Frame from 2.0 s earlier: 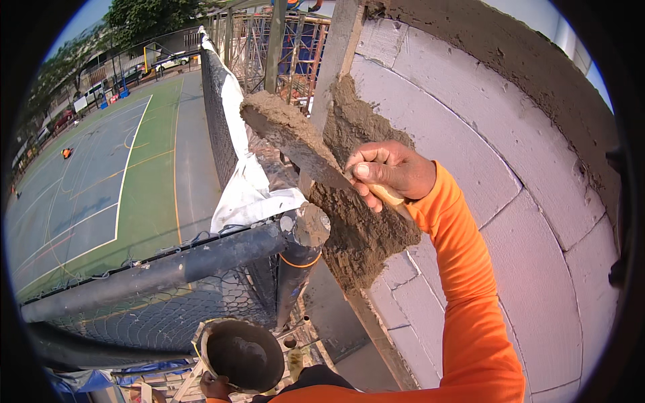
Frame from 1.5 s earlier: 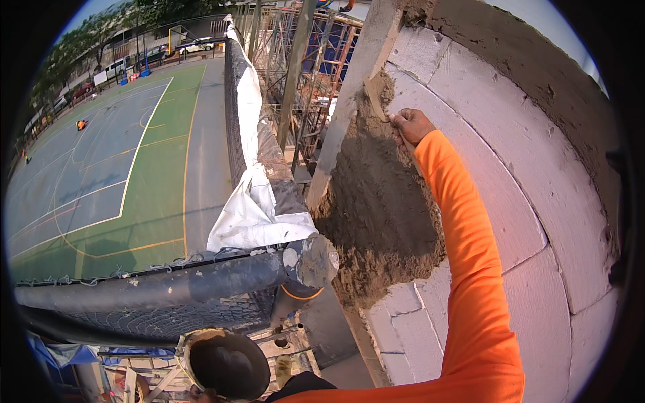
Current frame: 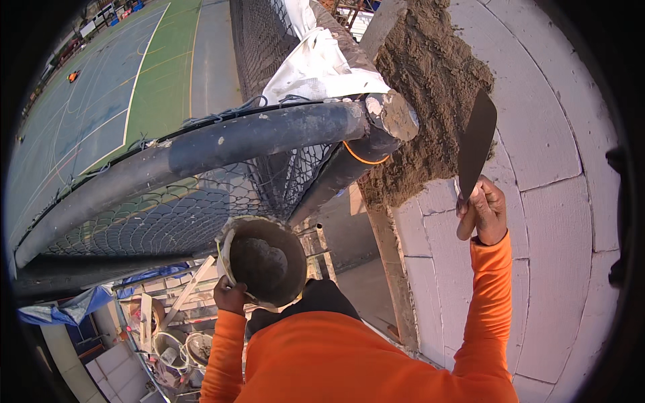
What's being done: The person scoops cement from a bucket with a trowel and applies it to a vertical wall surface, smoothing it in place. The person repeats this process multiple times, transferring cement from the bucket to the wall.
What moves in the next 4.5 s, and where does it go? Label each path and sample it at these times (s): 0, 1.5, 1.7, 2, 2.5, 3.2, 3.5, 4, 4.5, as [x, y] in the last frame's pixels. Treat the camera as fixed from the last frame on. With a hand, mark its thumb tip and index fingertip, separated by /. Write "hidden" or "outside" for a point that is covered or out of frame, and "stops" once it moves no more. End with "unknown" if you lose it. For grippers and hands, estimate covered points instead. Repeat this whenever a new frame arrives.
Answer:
white cement bucket: [262, 262] [278, 259] [271, 252] [267, 250] [276, 254] [270, 270] [262, 266] [243, 260] [268, 258]
steel trowel with wooden handle: [474, 156] [467, 179] [438, 62] [504, 59] [328, 273] [279, 275] [418, 231] [430, 22] [438, 89]
left hand: [242, 285]/[240, 280] [249, 278]/[248, 271] [245, 275]/[243, 269] [245, 276]/[242, 268] [254, 277]/[252, 263] [240, 291]/[239, 282] [234, 287]/[233, 279] [226, 289]/[221, 282] [245, 283]/[242, 277]
right hand: [467, 191]/[461, 195] [485, 216]/[494, 204] [481, 108]/[474, 116] [504, 76]/[496, 80] [356, 292]/[359, 282] [306, 297]/[312, 282] [443, 268]/[455, 253] [458, 43]/[451, 54] [452, 105]/[457, 109]

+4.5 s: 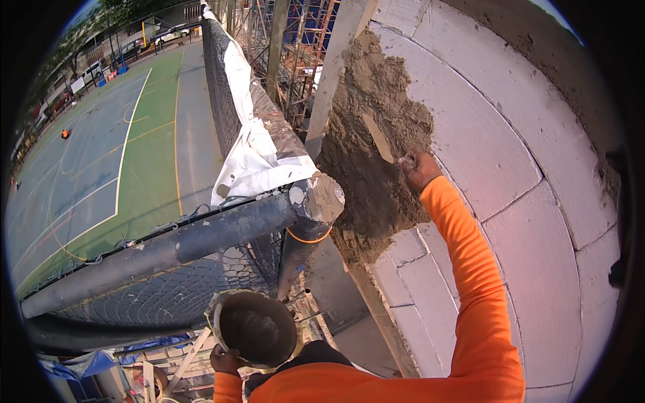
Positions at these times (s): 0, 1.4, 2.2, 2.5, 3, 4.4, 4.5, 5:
white cement bucket: [253, 327] [245, 331] [241, 342] [256, 335] [260, 347] [263, 351] [265, 349] [278, 334]
steel trowel with wooden handle: [383, 144] [407, 98] [437, 194] [318, 344] [278, 353] [270, 367] [263, 362] [332, 338]
left hand: [234, 351]/[231, 346] [228, 354]/[225, 346] [224, 361]/[222, 357] [237, 355]/[236, 345] [240, 363]/[241, 352] [242, 367]/[236, 350] [244, 365]/[239, 350] [254, 350]/[253, 335]
right hand: [399, 156]/[406, 157] [427, 114]/[434, 110] [441, 228]/[438, 228] [337, 360]/[338, 353] [281, 374]/[278, 362] [292, 382]/[294, 371] [281, 378]/[284, 368] [353, 356]/[359, 343]

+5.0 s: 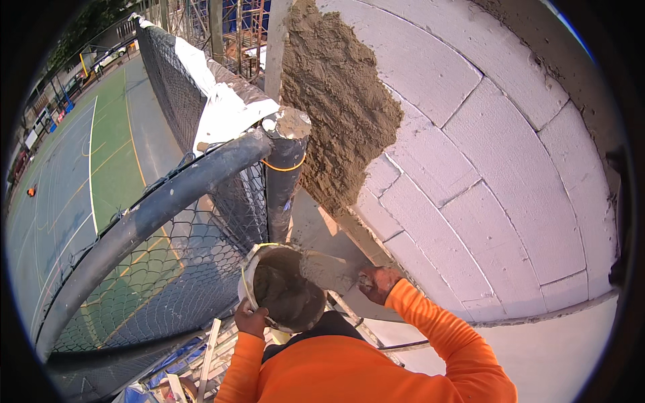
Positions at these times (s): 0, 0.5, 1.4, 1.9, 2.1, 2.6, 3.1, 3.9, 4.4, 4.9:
white cement bucket: [283, 288] [272, 288] [298, 279] [291, 292] [290, 294] [291, 282] [302, 280] [284, 286] [290, 286] [303, 274]
steel trowel with wooden handle: [336, 274] [367, 175] [312, 283] [319, 294] [349, 265] [452, 99] [383, 124] [399, 106] [400, 108] [373, 107]
left hand: [264, 311]/[260, 297] [255, 310]/[251, 299] [281, 303]/[275, 288] [268, 315]/[266, 300] [267, 314]/[266, 302] [273, 303]/[266, 291] [285, 303]/[281, 293] [269, 307]/[263, 296] [275, 308]/[270, 305] [285, 295]/[281, 287]
right hand: [361, 286]/[362, 272] [414, 188]/[408, 190] [334, 299]/[333, 289] [347, 306]/[347, 292] [380, 281]/[382, 264] [450, 121]/[447, 129] [407, 138]/[410, 130] [438, 129]/[445, 120] [417, 129]/[418, 129] [394, 117]/[398, 114]

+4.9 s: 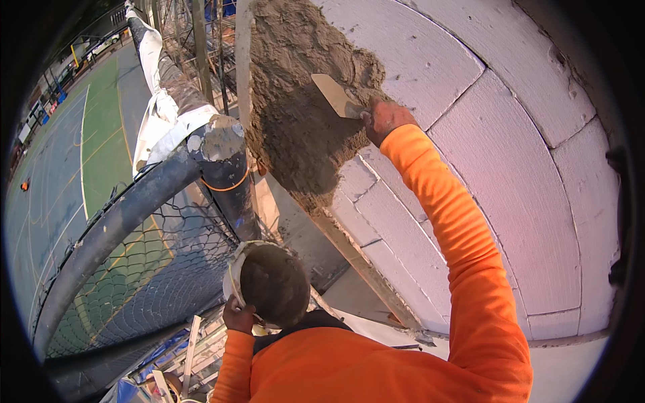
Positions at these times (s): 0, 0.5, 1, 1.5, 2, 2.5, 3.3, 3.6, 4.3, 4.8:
white cement bucket: [268, 284] [265, 286] [256, 292] [259, 285] [256, 289] [252, 302] [265, 291] [258, 288] [260, 282] [264, 289]
steel trowel with wooden handle: [344, 102] [402, 93] [356, 63] [301, 285] [256, 286] [276, 293] [298, 297] [290, 248] [362, 226] [281, 292]
left hand: [250, 306]/[246, 297] [249, 305]/[244, 299] [240, 314]/[236, 308] [245, 308]/[239, 293] [231, 308]/[234, 292] [225, 313]/[226, 296] [237, 305]/[239, 295] [233, 304]/[234, 294] [238, 302]/[236, 289] [239, 309]/[238, 291]
right hand: [368, 115]/[376, 111] [432, 111]/[444, 108] [382, 92]/[381, 99] [324, 291]/[325, 282] [268, 301]/[266, 287] [292, 324]/[295, 311] [331, 322]/[335, 302] [339, 290]/[347, 265] [377, 250]/[378, 248] [286, 315]/[290, 309]

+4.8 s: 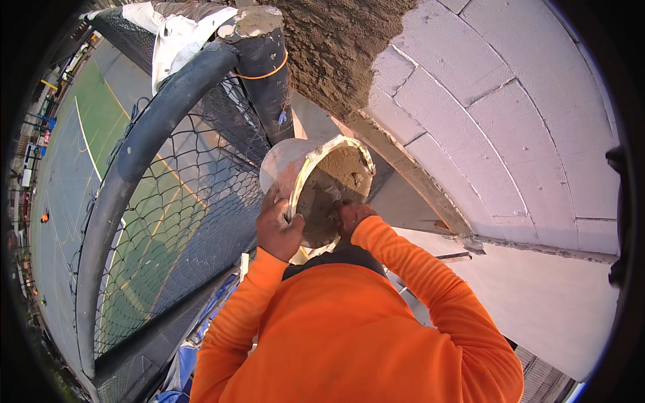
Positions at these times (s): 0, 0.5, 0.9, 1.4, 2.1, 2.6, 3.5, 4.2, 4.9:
white cement bucket: [319, 189] [311, 192] [312, 184] [306, 187] [293, 197] [311, 189] [297, 185] [281, 211] [269, 209]
steel trowel with wooden handle: [334, 196] [362, 175] outside [419, 3] [312, 214] [400, 63] [359, 155] [285, 218] outside
left hand: [295, 218]/[290, 198] [284, 218]/[282, 204] [291, 215]/[286, 201] [288, 217]/[282, 205] [268, 230]/[265, 219] [288, 216]/[284, 208] [288, 217]/[276, 206] [259, 248]/[253, 233] [258, 241]/[253, 236]
right hand: [342, 221]/[345, 214] [405, 194]/[407, 174] outside/[409, 1] [449, 38]/[447, 43] [345, 231]/[347, 216] [457, 87]/[460, 69] [394, 151]/[392, 140] [319, 233]/[321, 218] outside

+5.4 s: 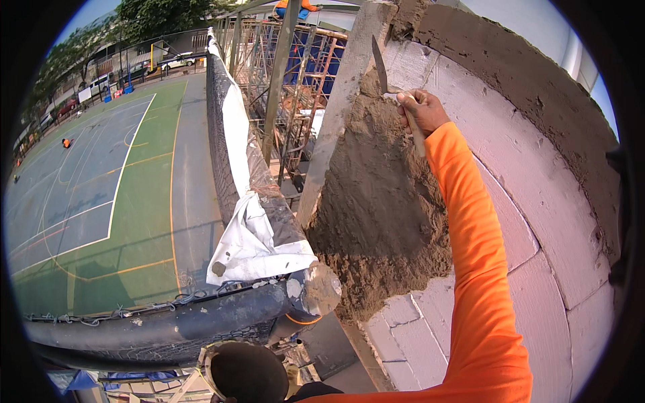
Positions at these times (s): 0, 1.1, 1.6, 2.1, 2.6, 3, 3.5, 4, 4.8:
white cement bucket: [244, 373] [246, 373] [238, 381] [238, 390] [259, 385] [270, 377] [255, 369] [256, 372] [246, 386]
steel trowel with wooden handle: [384, 83] [352, 236] [258, 362] [256, 396] [276, 392] [418, 338] [413, 158] [308, 382] [254, 393]
left hand: [231, 399]/[226, 394] [233, 392]/[230, 386] [219, 401]/[213, 384] outside/[217, 396] [232, 402]/[231, 390] [243, 392]/[242, 380] [237, 392]/[233, 379] [236, 393]/[232, 376] outside/[220, 394]
right hand: [398, 96]/[399, 104] [395, 293]/[407, 276] [274, 386]/[271, 374] outside/[263, 402] outside/[310, 397] [448, 367]/[462, 351] [426, 175]/[428, 184] [335, 399]/[340, 387] outside/[283, 400]

